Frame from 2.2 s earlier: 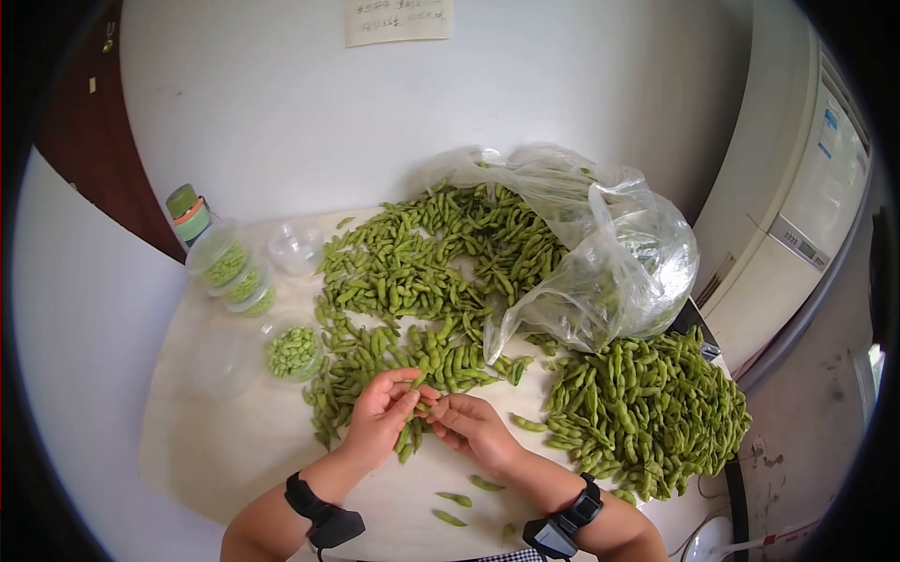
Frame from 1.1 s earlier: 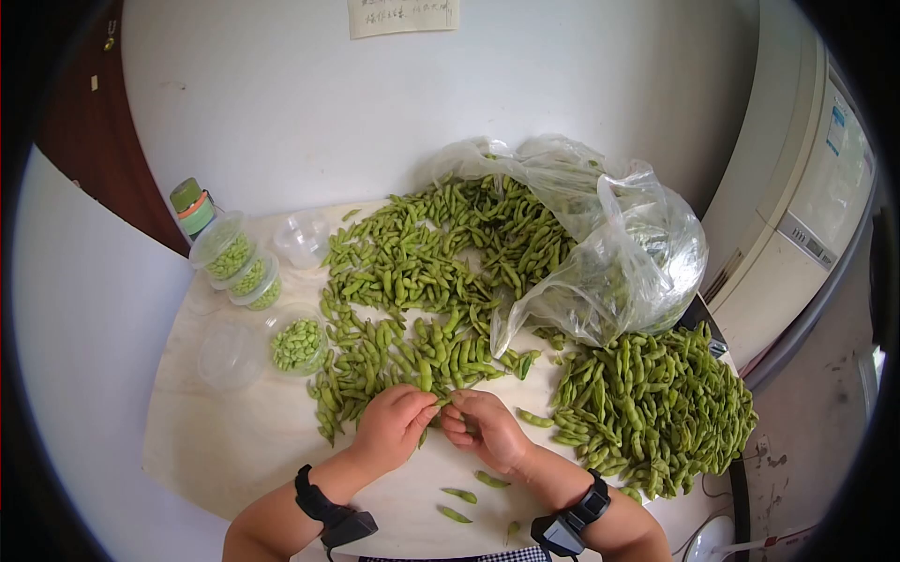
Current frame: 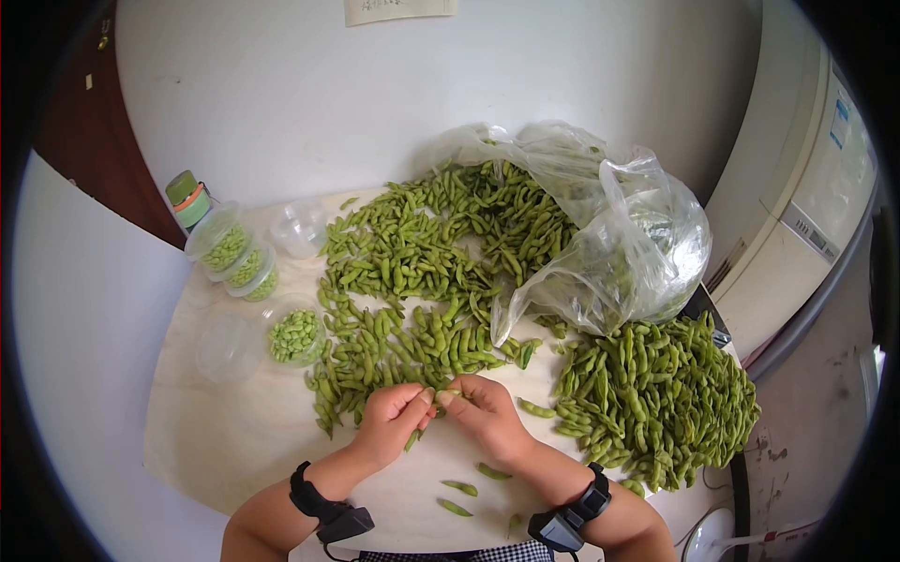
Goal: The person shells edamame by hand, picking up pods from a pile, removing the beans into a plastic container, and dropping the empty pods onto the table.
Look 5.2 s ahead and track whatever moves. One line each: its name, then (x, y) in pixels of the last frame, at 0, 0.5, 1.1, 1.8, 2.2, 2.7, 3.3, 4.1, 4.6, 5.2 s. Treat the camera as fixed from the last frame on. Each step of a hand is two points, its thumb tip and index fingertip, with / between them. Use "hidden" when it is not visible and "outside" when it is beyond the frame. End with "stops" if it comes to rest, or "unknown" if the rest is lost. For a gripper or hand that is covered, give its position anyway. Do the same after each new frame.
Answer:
green edamame pod: (440, 398) (447, 399) (432, 397) (442, 391) (438, 379) (440, 383) (441, 396) (441, 398) (436, 392) (437, 391)
left hand: (430, 394)/(432, 415) (427, 393)/(442, 413) (422, 386)/(423, 377) (427, 392)/(427, 382) (426, 389)/(424, 376) (432, 397)/(432, 394) (439, 406)/(429, 402) (432, 400)/(430, 420) stops
right hand: (446, 397)/(440, 404) (459, 399)/(450, 393) (432, 409)/(433, 407) (436, 394)/(424, 392) (437, 403)/(436, 410) (450, 391)/(444, 405) (453, 401)/(460, 417) (449, 414)/(432, 425) (439, 402)/(428, 424) (439, 408)/(431, 422)

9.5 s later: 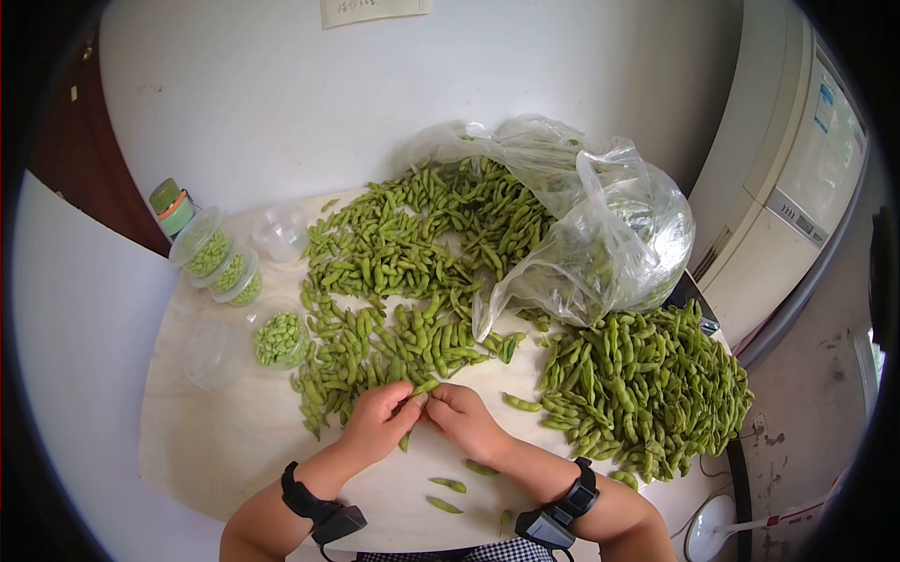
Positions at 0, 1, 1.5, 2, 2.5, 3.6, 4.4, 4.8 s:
green edamame pod: (423, 388) (425, 388) (425, 388) (425, 387) (425, 388) hidden (397, 376) (422, 390)
right hand: (427, 406)/(419, 415) (427, 405)/(418, 411) (427, 406)/(419, 414) (426, 406)/(419, 413) (428, 401)/(425, 413) (265, 280)/(261, 299) (365, 303)/(361, 303) (433, 376)/(436, 376)

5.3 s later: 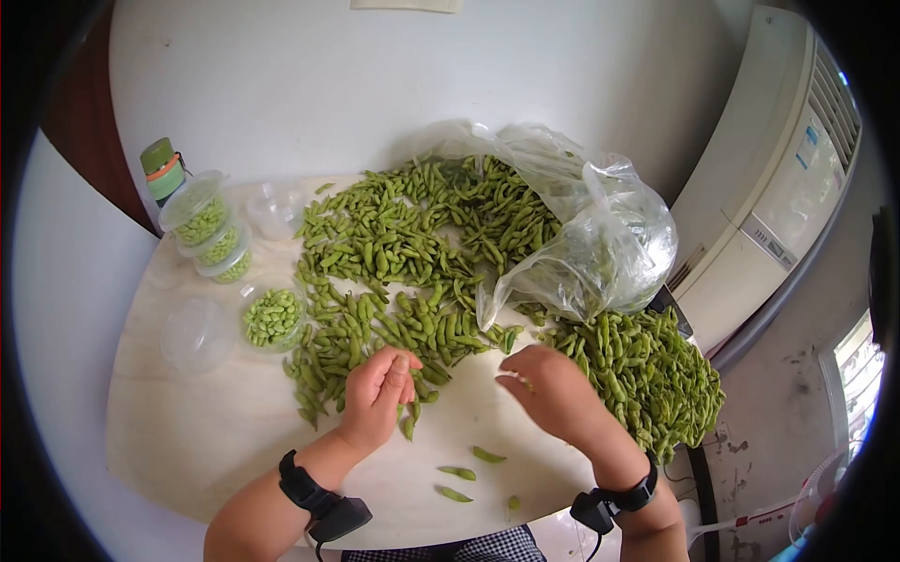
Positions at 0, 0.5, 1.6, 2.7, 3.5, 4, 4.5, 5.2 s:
green edamame pod: hidden hidden (444, 368) (449, 381) (437, 392) (451, 393) (446, 396) hidden
left hand: (405, 360)/(416, 372) (398, 356)/(409, 369) (436, 384)/(430, 371) (428, 371)/(441, 382) (432, 382)/(429, 373) (439, 388)/(435, 377) (440, 391)/(437, 378) (427, 380)/(423, 367)
right hand: (505, 382)/(509, 371) (440, 384)/(442, 368) (460, 362)/(452, 386) (462, 382)/(454, 383) (442, 393)/(437, 392) (464, 392)/(442, 388) (371, 293)/(358, 298) (230, 324)/(186, 390)

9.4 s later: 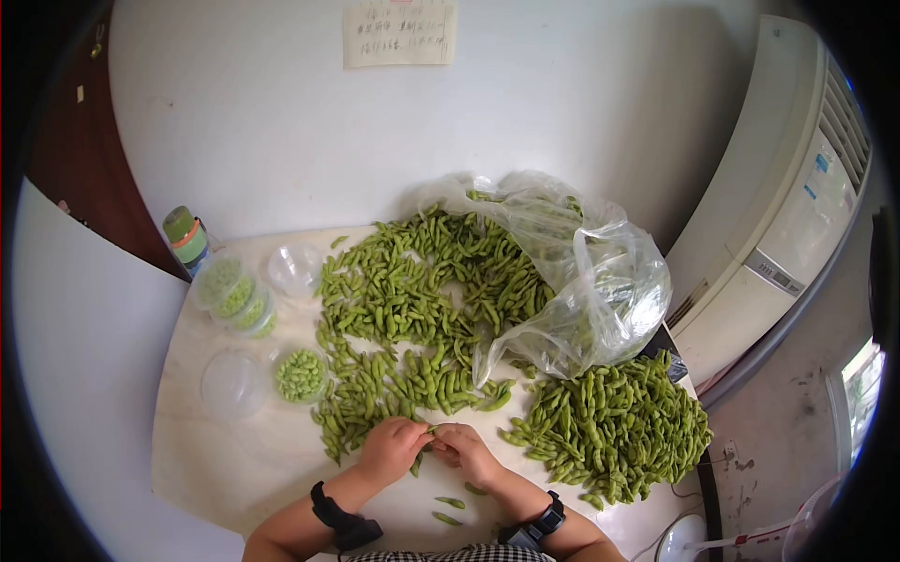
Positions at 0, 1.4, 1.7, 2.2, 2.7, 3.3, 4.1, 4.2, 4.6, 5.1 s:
black smartphone: (665, 351) (660, 342) (654, 341) (651, 340) (661, 335) (667, 352) stops
left hand: (429, 438)/(423, 428) (428, 439)/(424, 436) (426, 439)/(422, 437) (425, 439)/(419, 437) (425, 440)/(420, 436) (426, 434)/(422, 433) (432, 441)/(425, 449) (430, 438)/(427, 447) (426, 434)/(426, 443) (424, 435)/(427, 433)
right hand: (440, 432)/(440, 446) (672, 358)/(681, 345) (660, 362)/(670, 345) (658, 351)/(671, 337) (672, 341)/(682, 333) (432, 428)/(437, 442) (443, 437)/(441, 451) (443, 443)/(438, 454) (434, 438)/(441, 451) (435, 435)/(439, 438)

